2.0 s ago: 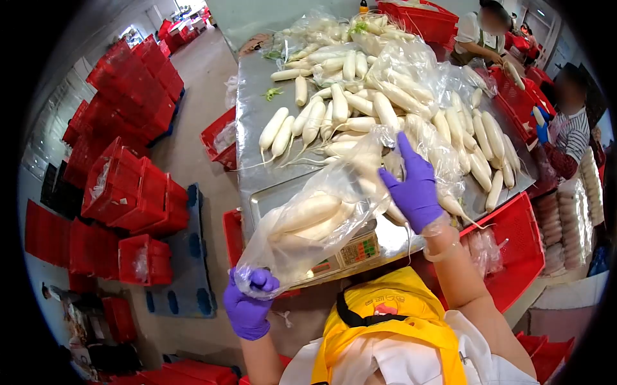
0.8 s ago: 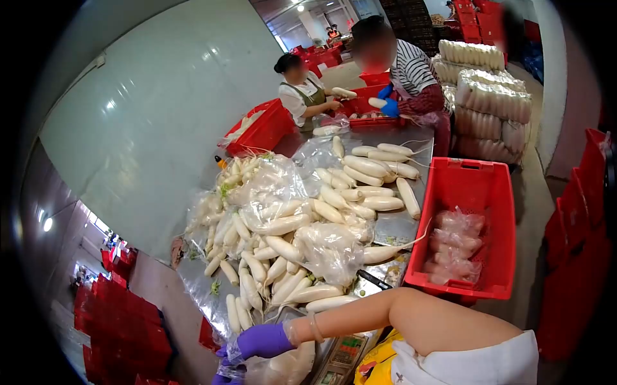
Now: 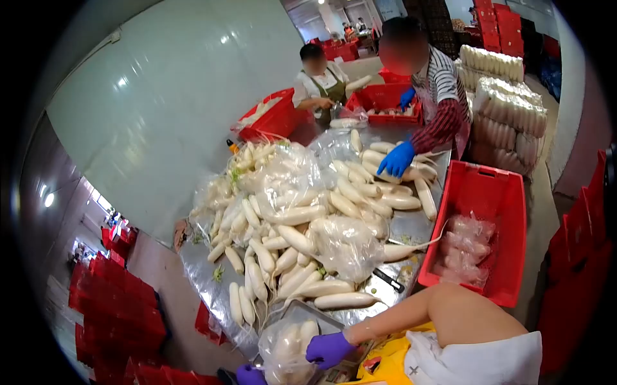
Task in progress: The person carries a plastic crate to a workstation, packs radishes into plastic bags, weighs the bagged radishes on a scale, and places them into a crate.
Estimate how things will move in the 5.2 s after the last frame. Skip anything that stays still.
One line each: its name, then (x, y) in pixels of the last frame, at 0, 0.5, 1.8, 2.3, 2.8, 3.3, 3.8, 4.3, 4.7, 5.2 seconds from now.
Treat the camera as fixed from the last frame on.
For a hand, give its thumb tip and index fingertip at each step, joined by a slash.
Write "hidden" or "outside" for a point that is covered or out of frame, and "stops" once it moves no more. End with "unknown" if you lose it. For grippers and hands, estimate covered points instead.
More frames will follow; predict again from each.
clear plastic bag of white radishes: (287, 351) (287, 355) (291, 349) (354, 342) (479, 213) (475, 195) (466, 209) stops
left hand: (247, 367)/(244, 366) (245, 371)/(247, 367) (242, 357)/(241, 350) (343, 326)/(313, 292) (345, 177)/(313, 150) (372, 229)/(349, 207) (387, 203)/(351, 185) (380, 236)/(366, 212) (315, 274)/(301, 261) (270, 263)/(255, 252)
right hand: (316, 369)/(314, 363) (316, 356)/(318, 351) (307, 377)/(292, 362) (330, 334)/(321, 323) (488, 207)/(478, 202) (479, 188)/(477, 184) (461, 183)/(461, 166) (402, 127)/(411, 104) (320, 187)/(328, 166) (302, 222)/(306, 191)

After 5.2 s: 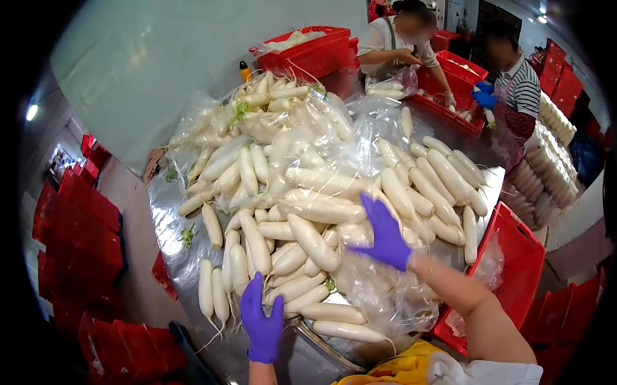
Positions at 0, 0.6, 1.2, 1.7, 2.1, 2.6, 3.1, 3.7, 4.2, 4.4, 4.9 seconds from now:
clear plastic bag of white radishes: (384, 281) (382, 251) (426, 184) (407, 169) (399, 160) stops
clear plastic bag of white radishes: (323, 193) (323, 193) (323, 193) (338, 186) (327, 192) (271, 281) outside outside (276, 379) outside (287, 377)
left hand: (281, 298)/(261, 277) (344, 200)/(334, 171) (338, 166)/(319, 120) (332, 138)/(328, 142) (298, 138)/(303, 136) (91, 259)/(112, 239) outside outside outside outside outside
right hand: (349, 250)/(366, 198) (407, 274)/(407, 254) (445, 148)/(441, 148) (420, 159)/(419, 149) (353, 181)/(343, 153) (352, 229)/(355, 227) outside outside/(299, 382) (307, 382)/(294, 380) (309, 384)/(298, 375) (312, 373)/(300, 352)

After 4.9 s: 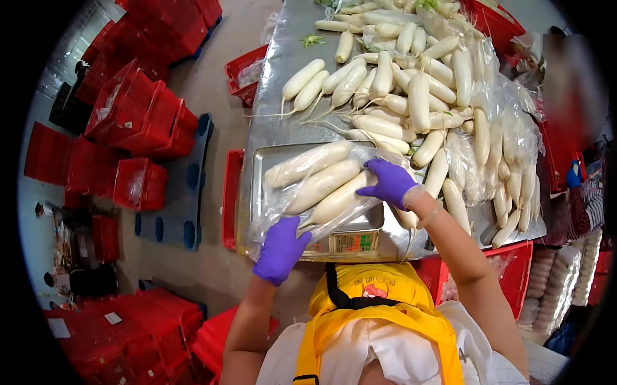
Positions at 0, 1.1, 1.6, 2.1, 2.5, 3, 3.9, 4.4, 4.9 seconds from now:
clear plastic bag of white radishes: (318, 188) (318, 183) (336, 188) (321, 186) (315, 188) (314, 192) stops
left hand: (308, 233)/(298, 219) (313, 184)/(309, 155) (347, 262)/(332, 234) (255, 236)/(250, 212) (238, 160)/(246, 167) (215, 185)/(209, 154) (186, 218)/(206, 200) (186, 236)/(192, 209) (237, 202)/(239, 196)
right hand: (362, 190)/(368, 164) (368, 173)/(363, 160) (335, 198)/(333, 197) (336, 216)/(330, 199) (305, 183)/(294, 171) (336, 193)/(335, 141) (462, 205)/(450, 193) (352, 221)/(388, 167) (412, 172)/(420, 142)

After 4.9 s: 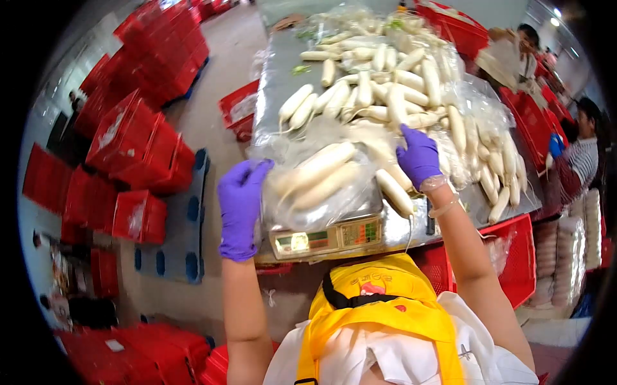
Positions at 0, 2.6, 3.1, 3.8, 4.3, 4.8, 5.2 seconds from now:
clear plastic bag of white radishes: (316, 178) hidden hidden (381, 147) (353, 159) (351, 186) (347, 182)
large white radish: hidden hidden hidden (532, 144) (484, 83) (364, 86) (326, 171)

